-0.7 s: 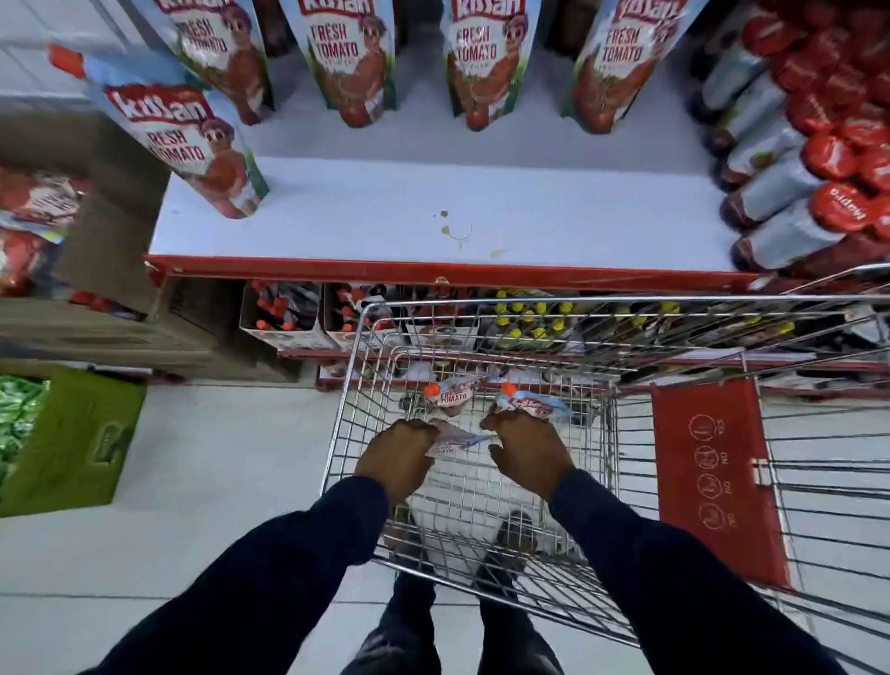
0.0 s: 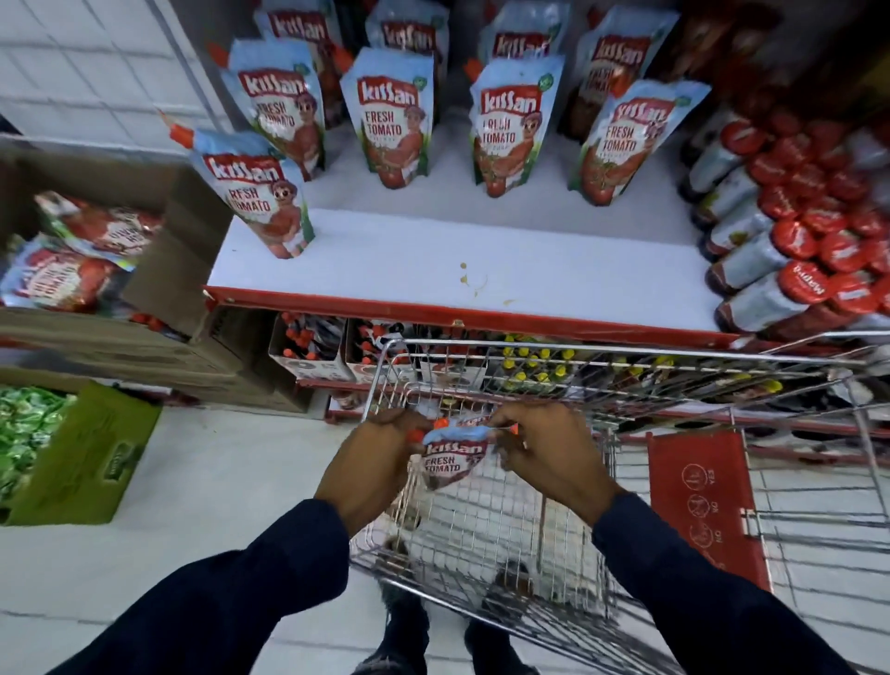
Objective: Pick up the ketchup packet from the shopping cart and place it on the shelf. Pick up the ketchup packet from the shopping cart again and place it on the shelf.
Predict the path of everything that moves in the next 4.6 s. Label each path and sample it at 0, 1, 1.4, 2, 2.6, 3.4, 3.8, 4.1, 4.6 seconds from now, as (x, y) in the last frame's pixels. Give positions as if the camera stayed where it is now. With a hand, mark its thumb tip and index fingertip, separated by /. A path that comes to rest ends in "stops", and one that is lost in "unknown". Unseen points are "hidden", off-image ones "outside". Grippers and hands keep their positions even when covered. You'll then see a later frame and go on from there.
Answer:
Kissan tomato ketchup pouch: (452, 454) (376, 204) (377, 202) (374, 195) stops
Kissan tomato ketchup pouch: (456, 429) (456, 429) (456, 429) (456, 429) (465, 426) (467, 416) (495, 326) (518, 238) (521, 210)
left hand: (398, 450)/(434, 428) (298, 134)/(337, 118) (309, 141)/(339, 118) (392, 258)/(395, 182) (451, 444)/(452, 411) (415, 414)/(449, 385) (422, 307)/(467, 270) (426, 197)/(490, 170) (460, 155)/(507, 138)
right hand: (489, 431)/(488, 431) (425, 152)/(422, 163) (412, 150)/(410, 155) (456, 271)/(456, 208) (512, 417)/(503, 407) (515, 385)/(504, 384) (565, 267)/(551, 273) (593, 167)/(587, 171) (584, 154)/(581, 154)

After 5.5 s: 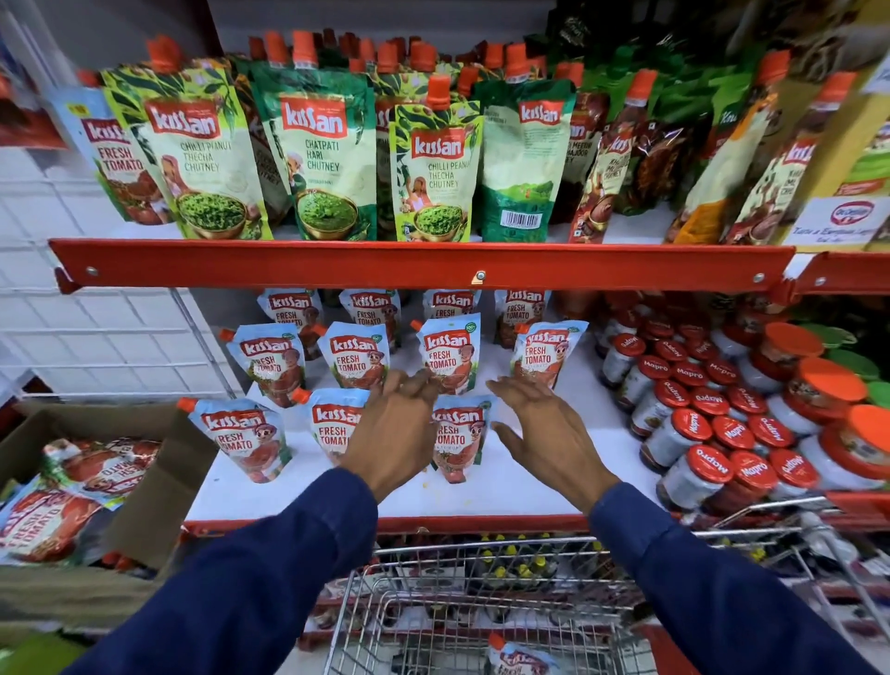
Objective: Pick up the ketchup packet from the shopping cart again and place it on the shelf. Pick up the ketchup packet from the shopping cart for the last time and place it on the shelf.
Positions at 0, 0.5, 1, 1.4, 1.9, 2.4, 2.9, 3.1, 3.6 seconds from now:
Kissan tomato ketchup pouch: (521, 660) (521, 660) (525, 668) (530, 672) (552, 607) (581, 476) (579, 432) stops
left hand: (435, 423)/(436, 378) (491, 630)/(500, 547) outside/(501, 630) (488, 662)/(509, 647) (513, 582)/(526, 565) (547, 443)/(558, 432) (539, 409)/(555, 394) (531, 411)/(543, 400) (547, 411)/(557, 395)
right hand: (497, 423)/(491, 380) (544, 623)/(553, 548) (566, 667)/(557, 655) (575, 658)/(567, 665) (595, 569)/(595, 579) (629, 435)/(626, 440) (625, 398)/(619, 404) (620, 400)/(619, 410) (611, 402)/(605, 401)

